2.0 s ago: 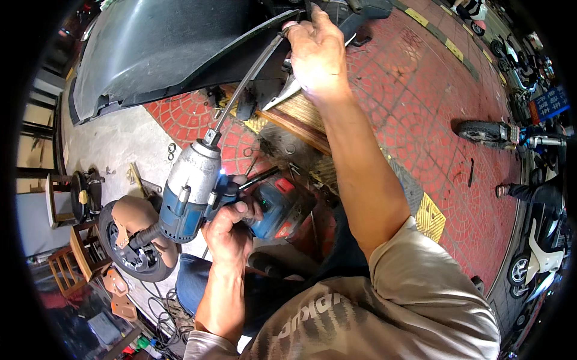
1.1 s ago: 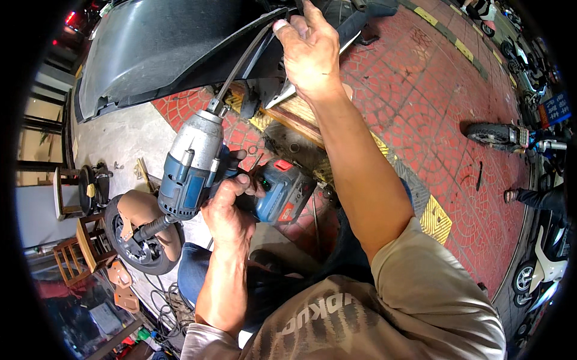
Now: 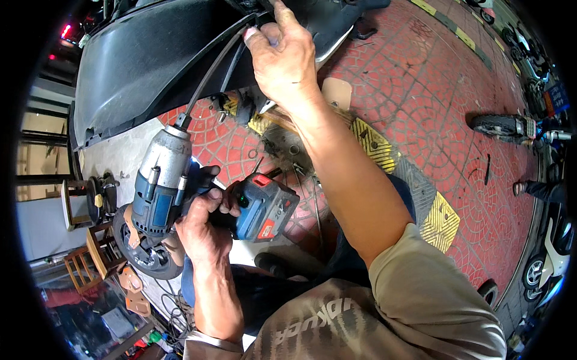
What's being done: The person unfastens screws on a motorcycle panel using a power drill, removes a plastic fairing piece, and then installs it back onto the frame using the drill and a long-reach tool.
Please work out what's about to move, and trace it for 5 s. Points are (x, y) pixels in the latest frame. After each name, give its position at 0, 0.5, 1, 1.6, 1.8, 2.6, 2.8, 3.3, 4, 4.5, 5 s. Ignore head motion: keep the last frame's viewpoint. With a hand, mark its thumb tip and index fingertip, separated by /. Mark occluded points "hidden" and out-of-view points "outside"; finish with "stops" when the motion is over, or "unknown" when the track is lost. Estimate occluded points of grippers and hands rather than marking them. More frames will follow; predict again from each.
blue and silver cordless impact driver with long bit: (173, 187) (171, 199) (160, 177) (156, 176) (160, 171) (163, 168) (167, 170) (180, 166) (57, 185) (46, 134) (45, 127)
left hand: (213, 194)/(213, 171) (217, 197)/(198, 175) (188, 188)/(198, 164) (193, 184)/(196, 170) (200, 180)/(203, 165) (204, 177)/(208, 163) (207, 176)/(211, 160) (221, 178)/(219, 162) (72, 190)/(86, 176) (59, 128)/(68, 129) (58, 117)/(68, 124)
right hand: (250, 33)/(274, 5) (243, 42)/(272, 8) (243, 43)/(266, 11) (245, 42)/(268, 11) (247, 40)/(269, 7) (249, 40)/(269, 10) (247, 41)/(270, 9) (247, 47)/(270, 15) (139, 53)/outside (140, 60)/(151, 5) (139, 61)/(155, 5)

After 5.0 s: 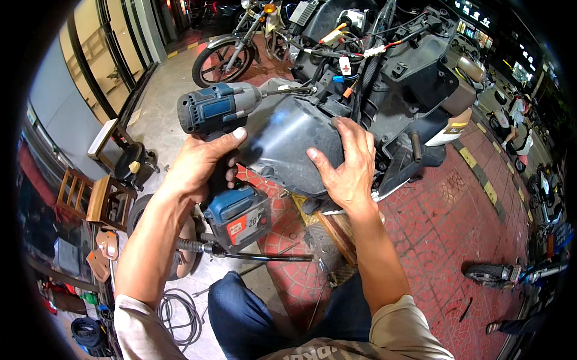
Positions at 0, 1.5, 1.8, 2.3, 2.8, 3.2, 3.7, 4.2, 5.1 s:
blue and silver cordless impact driver with long bit: (219, 115) (212, 65) (210, 77) (215, 78) (214, 75) (216, 68) (217, 73) (213, 75) (212, 70)
left hand: (247, 131)/(239, 138) (223, 104)/(212, 100) (218, 112)/(213, 107) (223, 111)/(221, 99) (221, 108)/(219, 104) (224, 103)/(222, 100) (223, 107)/(221, 102) (221, 111)/(219, 104) (214, 112)/(210, 102)
right hand: (313, 152)/(339, 122) (316, 154)/(340, 120) (316, 154)/(340, 120) (320, 155)/(339, 120) (318, 154)/(340, 121) (305, 190)/(315, 162) (283, 198)/(281, 149) (264, 171)/(281, 133) (267, 171)/(266, 144)

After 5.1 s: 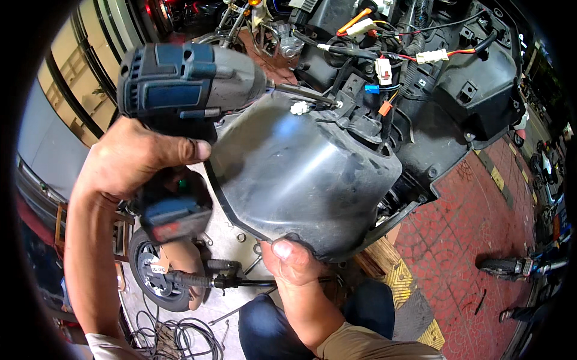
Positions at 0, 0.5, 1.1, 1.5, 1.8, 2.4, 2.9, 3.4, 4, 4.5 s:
blue and silver cordless impact driver with long bit: (185, 90) (154, 64) (178, 84) (168, 111) (187, 93) (138, 273) (276, 311) (268, 315) (270, 317) hidden
left hand: (198, 157)/(190, 136) (151, 114)/(150, 83) (197, 145)/(197, 119) (189, 165)/(186, 141) (207, 153)/(200, 130) (166, 280)/(175, 254) (289, 328)/(292, 304) (279, 325)/(277, 311) (257, 320)/(258, 314) (234, 299)/(234, 293)
right hand: (286, 231)/(279, 188) (374, 353)/(341, 335) (438, 152)/(434, 125) (445, 161)/(438, 130) (432, 160)/(428, 146) (469, 195)/(464, 165) (326, 287)/(312, 291) (301, 300)/(295, 302) (344, 273)/(343, 269) (458, 247)/(480, 237)

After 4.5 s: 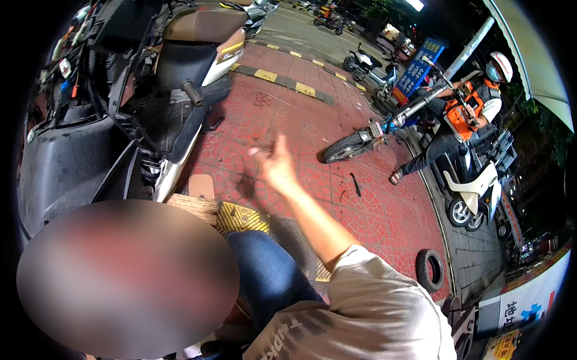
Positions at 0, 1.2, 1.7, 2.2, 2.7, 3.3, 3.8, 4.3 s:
blue and silver cordless impact driver with long bit: hidden (166, 328) (167, 337) (176, 322) (173, 311) (171, 296) (231, 239) (244, 235)
left hand: (145, 341)/(142, 336) (169, 310)/(166, 314) (161, 340)/(152, 329) (159, 323)/(149, 314) (164, 324)/(156, 317) (187, 289)/(173, 277) (252, 229)/(243, 221) (263, 227)/(251, 227)
right hand: (252, 152)/(277, 130) (151, 224)/(159, 185) (155, 209)/(167, 183) (155, 219)/(164, 200) (159, 220)/(162, 210) (188, 174)/(194, 173) (223, 170)/(230, 171) (214, 176)/(220, 181)

